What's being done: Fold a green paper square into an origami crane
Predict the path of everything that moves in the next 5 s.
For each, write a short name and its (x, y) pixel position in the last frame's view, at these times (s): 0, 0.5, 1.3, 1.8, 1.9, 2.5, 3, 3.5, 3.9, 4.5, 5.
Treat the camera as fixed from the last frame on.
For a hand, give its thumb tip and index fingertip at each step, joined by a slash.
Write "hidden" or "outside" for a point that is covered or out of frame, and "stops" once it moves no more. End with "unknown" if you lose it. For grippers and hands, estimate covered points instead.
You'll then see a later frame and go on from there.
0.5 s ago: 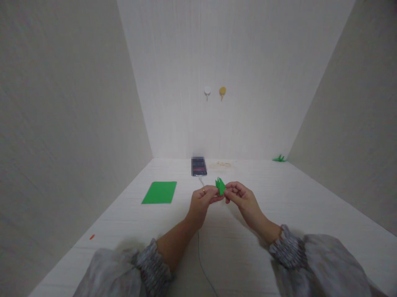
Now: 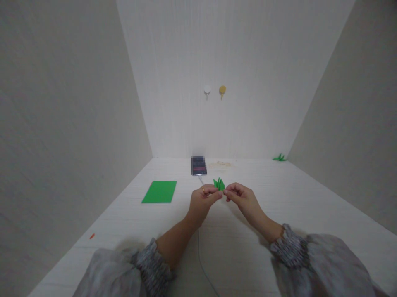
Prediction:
left hand: (222, 193)/(222, 193) (221, 192)/(222, 195) (219, 186)/(222, 192) (224, 192)/(222, 189) (224, 192)/(218, 185) (223, 190)/(224, 188) (218, 188)/(222, 188) (222, 190)/(221, 184) (227, 193)/(223, 190) (224, 195)/(217, 187) (223, 198)/(216, 187)

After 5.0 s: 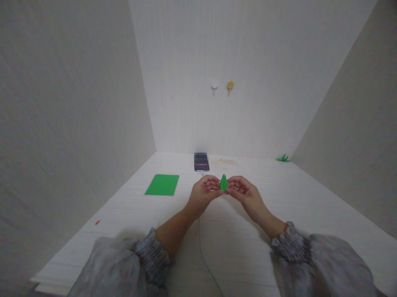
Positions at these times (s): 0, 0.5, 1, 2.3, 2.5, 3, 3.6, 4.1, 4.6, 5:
left hand: (225, 193)/(219, 182) (225, 192)/(220, 182) (226, 193)/(222, 180) (225, 193)/(221, 180) (224, 192)/(221, 184) (224, 193)/(222, 190) (225, 191)/(218, 186) (226, 192)/(215, 185) (224, 190)/(208, 182) (225, 190)/(209, 182)
right hand: (228, 189)/(229, 182) (228, 190)/(229, 183) (229, 189)/(230, 178) (227, 190)/(224, 188) (227, 191)/(225, 188) (230, 191)/(226, 191) (228, 190)/(231, 183) (226, 192)/(232, 182) stops

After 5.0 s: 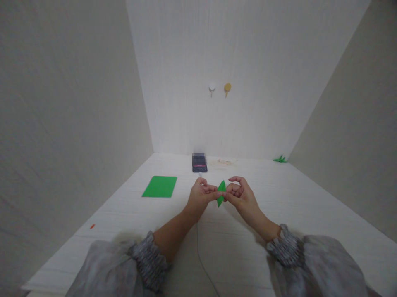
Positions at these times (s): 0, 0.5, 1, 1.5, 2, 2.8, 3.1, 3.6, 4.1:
left hand: (222, 193)/(207, 185) (221, 188)/(218, 187) (223, 190)/(221, 189) (221, 191)/(216, 183) (221, 194)/(216, 184) (221, 195)/(219, 190) (221, 194)/(219, 192) (223, 194)/(216, 190) (221, 191)/(207, 185)
right hand: (223, 192)/(231, 182) (222, 193)/(222, 187) (220, 194)/(222, 187) (223, 192)/(226, 184) (223, 193)/(224, 186) (224, 195)/(224, 193) (226, 194)/(226, 197) (223, 193)/(225, 192) (223, 191)/(227, 189)

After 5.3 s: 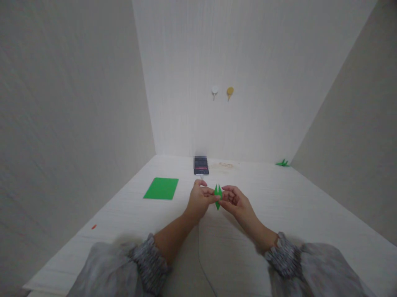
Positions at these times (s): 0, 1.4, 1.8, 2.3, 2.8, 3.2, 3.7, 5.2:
green folded origami paper: (218, 196) (219, 200) (219, 201) (217, 204) (223, 195) (223, 200) (224, 205) (220, 195)
left hand: (221, 196)/(206, 186) (220, 191)/(217, 195) (218, 189)/(216, 192) (211, 183)/(212, 185) (224, 197)/(222, 197) (225, 199)/(223, 200) (227, 205)/(224, 205) (220, 193)/(220, 196)
right hand: (219, 200)/(223, 191) (220, 199)/(221, 200) (219, 200)/(221, 201) (219, 203)/(221, 204) (224, 195)/(226, 197) (226, 194)/(225, 197) (229, 191)/(230, 194) (225, 194)/(223, 202)

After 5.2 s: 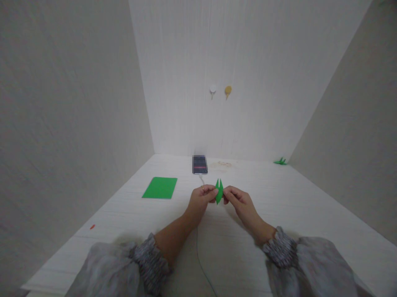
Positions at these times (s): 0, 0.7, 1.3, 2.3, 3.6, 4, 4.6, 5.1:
green folded origami paper: (219, 192) (221, 193) (221, 193) (222, 198) (218, 194) (220, 194) (219, 195) (220, 204)
left hand: (220, 190)/(219, 193) (221, 191)/(217, 186) (221, 193)/(216, 186) (225, 198)/(222, 196) (218, 194)/(219, 197) (219, 192)/(220, 194) (222, 195)/(219, 190) (224, 201)/(224, 203)
right hand: (224, 192)/(222, 199) (226, 194)/(221, 196) (227, 193)/(222, 194) (226, 195)/(220, 190) (223, 196)/(219, 197) (225, 193)/(221, 194) stops

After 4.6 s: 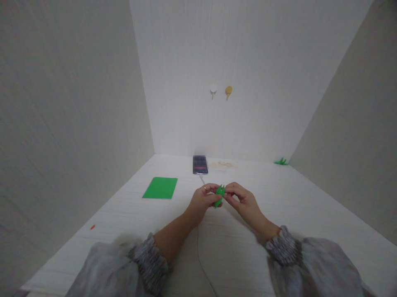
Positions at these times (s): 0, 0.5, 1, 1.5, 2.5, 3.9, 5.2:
green folded origami paper: (220, 195) (221, 204) (219, 201) (220, 200) (218, 198) (218, 199) (225, 195)
left hand: (223, 195)/(220, 189) (225, 201)/(224, 203) (224, 197)/(222, 199) (225, 196)/(223, 195) (223, 193)/(222, 194) (223, 192)/(221, 192) (224, 198)/(217, 197)

